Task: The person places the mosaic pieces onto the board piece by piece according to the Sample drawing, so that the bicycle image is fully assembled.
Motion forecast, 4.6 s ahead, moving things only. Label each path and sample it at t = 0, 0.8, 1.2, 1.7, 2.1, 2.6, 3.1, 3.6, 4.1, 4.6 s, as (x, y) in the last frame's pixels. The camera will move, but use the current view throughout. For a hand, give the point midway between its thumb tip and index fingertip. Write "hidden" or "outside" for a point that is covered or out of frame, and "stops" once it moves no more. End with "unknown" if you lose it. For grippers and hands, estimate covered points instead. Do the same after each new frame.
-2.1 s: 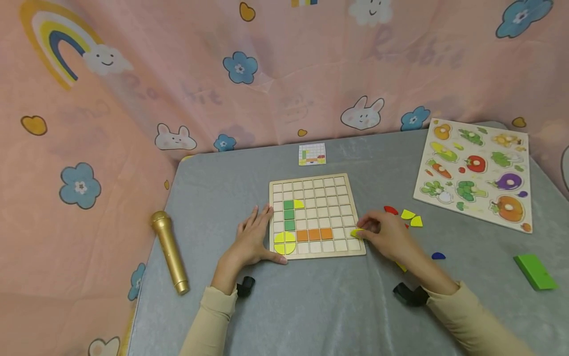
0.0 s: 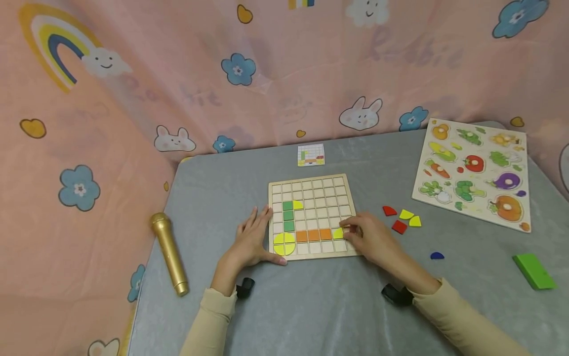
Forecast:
yellow quarter-circle piece: (414, 222) (417, 222) (359, 224) (349, 233) stops
yellow quarter-circle piece: (401, 266) (401, 266) (401, 266) (401, 266) (401, 266) (395, 268) (367, 251) (339, 243) stops
right hand: (352, 229) (412, 220) (366, 225) (360, 232) (395, 253) (391, 255) (376, 253) (350, 243) (380, 215) (407, 215)

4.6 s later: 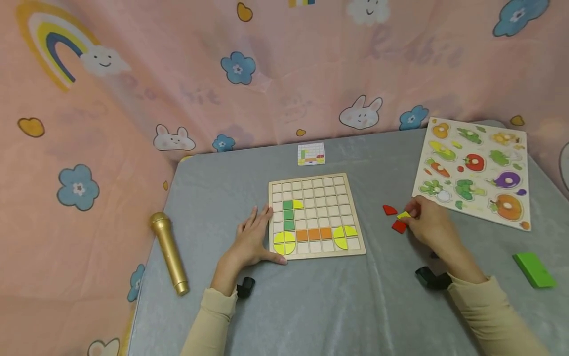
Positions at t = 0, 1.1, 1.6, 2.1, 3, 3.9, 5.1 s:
yellow quarter-circle piece: (404, 215) (352, 242) stops
blue semicircle piece: (434, 255) (434, 255) hidden hidden (315, 246) stops
red square piece: (399, 226) (399, 226) (399, 226) (399, 226) (399, 226) (399, 226) (348, 219)
right hand: (408, 214) (380, 237) (432, 244) unknown

